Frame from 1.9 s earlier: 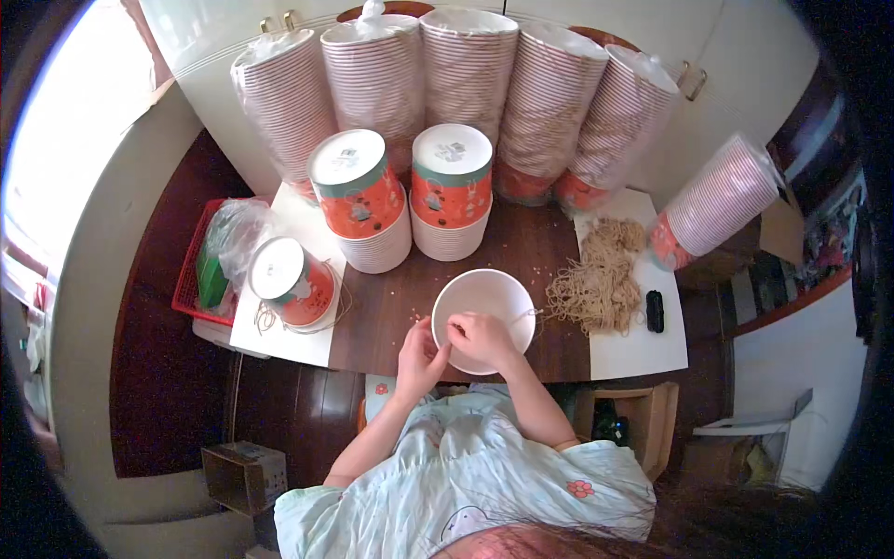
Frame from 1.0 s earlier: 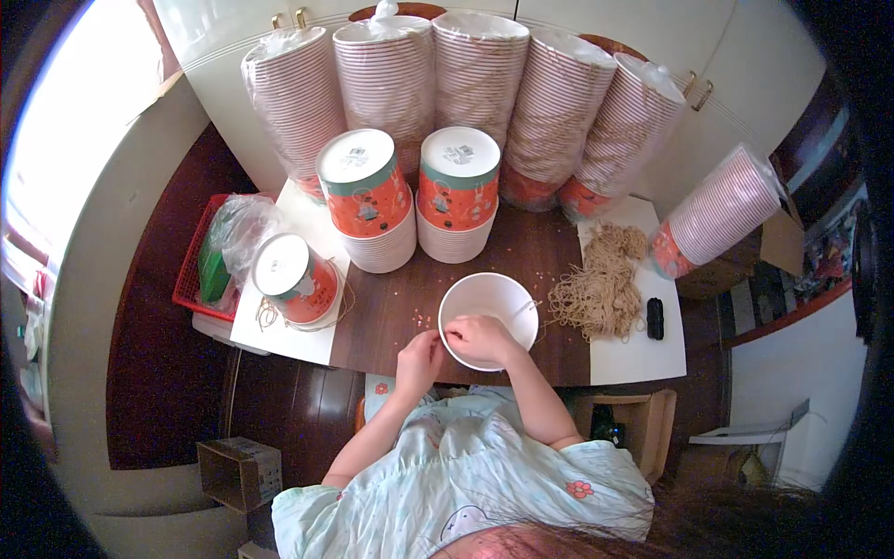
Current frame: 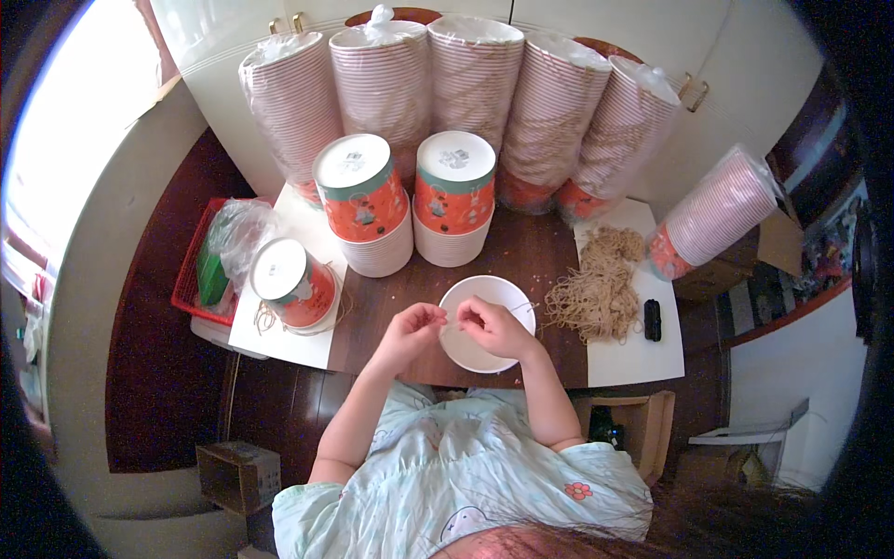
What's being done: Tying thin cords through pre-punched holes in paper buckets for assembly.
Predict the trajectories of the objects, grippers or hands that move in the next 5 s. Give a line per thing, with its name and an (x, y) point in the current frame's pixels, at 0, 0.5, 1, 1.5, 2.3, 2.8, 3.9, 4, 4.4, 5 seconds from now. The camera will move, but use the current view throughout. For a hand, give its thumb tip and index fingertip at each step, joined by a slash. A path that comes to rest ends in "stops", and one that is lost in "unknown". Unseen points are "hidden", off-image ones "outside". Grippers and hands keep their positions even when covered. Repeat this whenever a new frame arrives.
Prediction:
thin tan twine cord: (454, 321) (453, 323) (450, 326) (443, 333) stops
left hand: (440, 323)/(443, 313) (447, 330)/(449, 328) (439, 328)/(437, 328) (435, 332)/(433, 328) (431, 348)/(429, 338) (426, 340)/(426, 333) (429, 331)/(430, 327) (431, 336)/(431, 330) stops
right hand: (464, 325)/(461, 316) (464, 326)/(456, 316) (459, 330)/(462, 326) (445, 336)/(452, 319) (446, 334)/(453, 321) (446, 336)/(452, 322) (446, 340)/(450, 330) stops

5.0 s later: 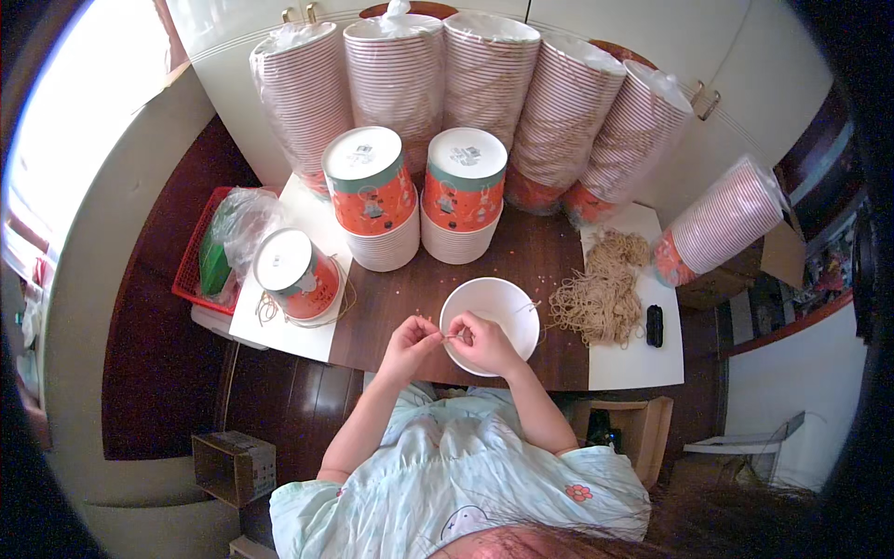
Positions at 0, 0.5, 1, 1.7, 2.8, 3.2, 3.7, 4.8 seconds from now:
right hand: (449, 339)/(455, 330) (448, 345)/(454, 331) (446, 337)/(449, 332) (451, 333)/(452, 329) (453, 332)/(454, 330) (454, 331)/(454, 329) (457, 334)/(457, 334) (475, 321)/(482, 313)

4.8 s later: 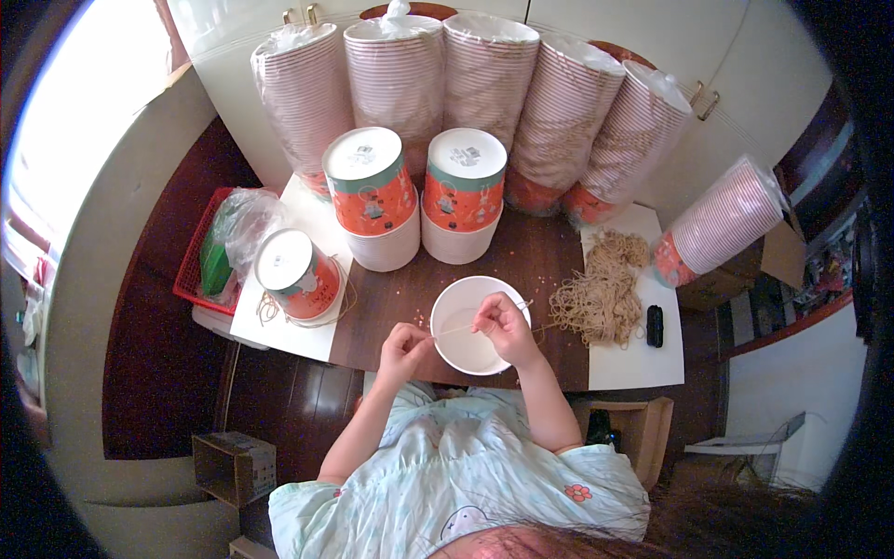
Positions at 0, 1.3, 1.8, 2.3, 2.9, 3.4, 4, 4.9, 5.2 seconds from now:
orange and green paper bucket, white inside: (481, 326) (481, 323) (309, 245) (268, 248) (293, 267) stops
orange and green paper bucket, white inside: (370, 183) (370, 183) (370, 183) (370, 183) (370, 183) (370, 183) (370, 182) (377, 268) (430, 308)
thin tan twine cord: (458, 330) (501, 332) (337, 349) (309, 317) (321, 319) (332, 319) hidden hidden hidden
left hand: (431, 341)/(426, 338) (434, 321)/(432, 331) (293, 315)/(289, 321) (262, 290)/(258, 288) (284, 308)/(270, 299) (306, 286)/(291, 271) (372, 193)/(362, 174) (303, 287)/(305, 283) (367, 325)/(378, 322)
right hand: (475, 320)/(481, 312) (464, 351)/(463, 344) (387, 380)/(377, 373) (328, 318)/(314, 309) (336, 319)/(327, 313) (357, 356)/(347, 348) (434, 369)/(432, 358) (461, 333)/(463, 315) (495, 317)/(496, 288)

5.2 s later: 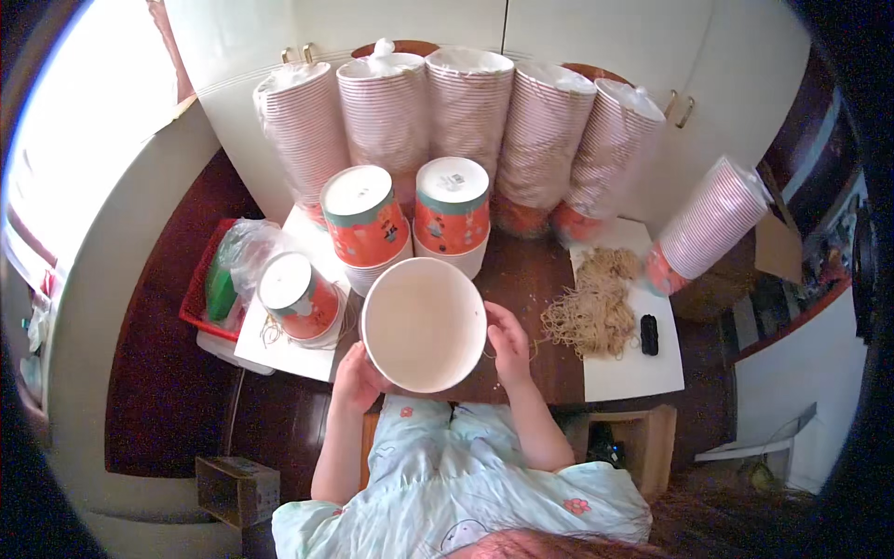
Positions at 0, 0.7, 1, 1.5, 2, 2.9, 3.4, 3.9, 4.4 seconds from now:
orange and green paper bucket, white inside: (423, 326) (442, 352) (446, 349) (477, 351) stops
thin tan twine cord: (519, 348) (531, 343) (533, 347) (514, 302) (512, 339) stops
left hand: (364, 343)/(375, 340) (385, 353)/(392, 346) (405, 355)/(396, 331) (436, 370)/(428, 344) stops
right hand: (484, 331)/(485, 303) (499, 352)/(500, 344) (491, 351)/(492, 345) (455, 334)/(457, 328) (443, 348)/(441, 343) stops

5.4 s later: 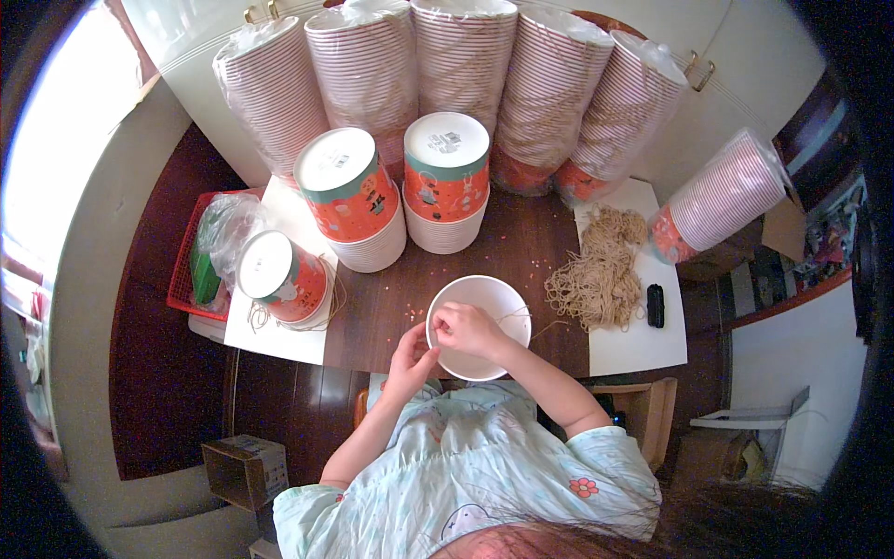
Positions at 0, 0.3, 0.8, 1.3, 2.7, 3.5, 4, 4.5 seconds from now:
thin tan twine cord: (513, 313) (513, 313) (510, 313) (469, 308) (448, 320) (432, 324) stops
left hand: (438, 350)/(428, 324) (437, 351)/(429, 324) (422, 336)/(425, 327) (417, 336)/(415, 333) (440, 326)/(440, 325) (425, 324)/(421, 320) (418, 328)/(412, 321) (416, 333)/(414, 324)
right hand: (438, 330)/(441, 325) (437, 330)/(439, 325) (434, 330)/(435, 326) (510, 299)/(517, 290) (454, 322)/(450, 315) (433, 338)/(438, 331) (433, 326)/(436, 323) (432, 328)/(436, 323)

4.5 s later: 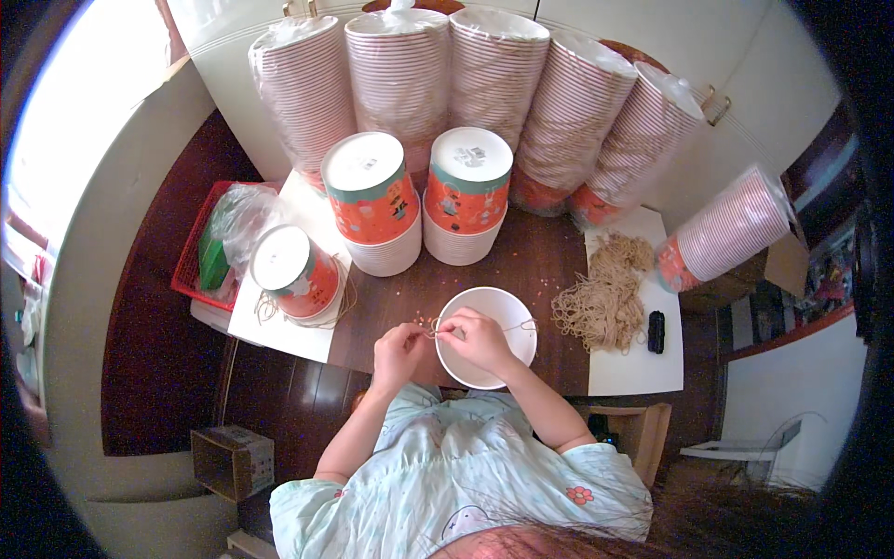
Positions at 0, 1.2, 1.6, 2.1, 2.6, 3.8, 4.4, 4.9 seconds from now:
left hand: (424, 339)/(422, 330) (427, 334)/(425, 324) (430, 335)/(428, 323) (423, 337)/(422, 326) (438, 342)/(437, 340) (434, 332)/(431, 332) (437, 338)/(433, 333) (429, 341)/(425, 338)
right hand: (440, 335)/(445, 331) (446, 338)/(449, 325) (444, 340)/(442, 334) (448, 334)/(449, 331) (451, 334)/(451, 330) (454, 335)/(453, 337) (449, 327)/(446, 311) (458, 334)/(456, 316)

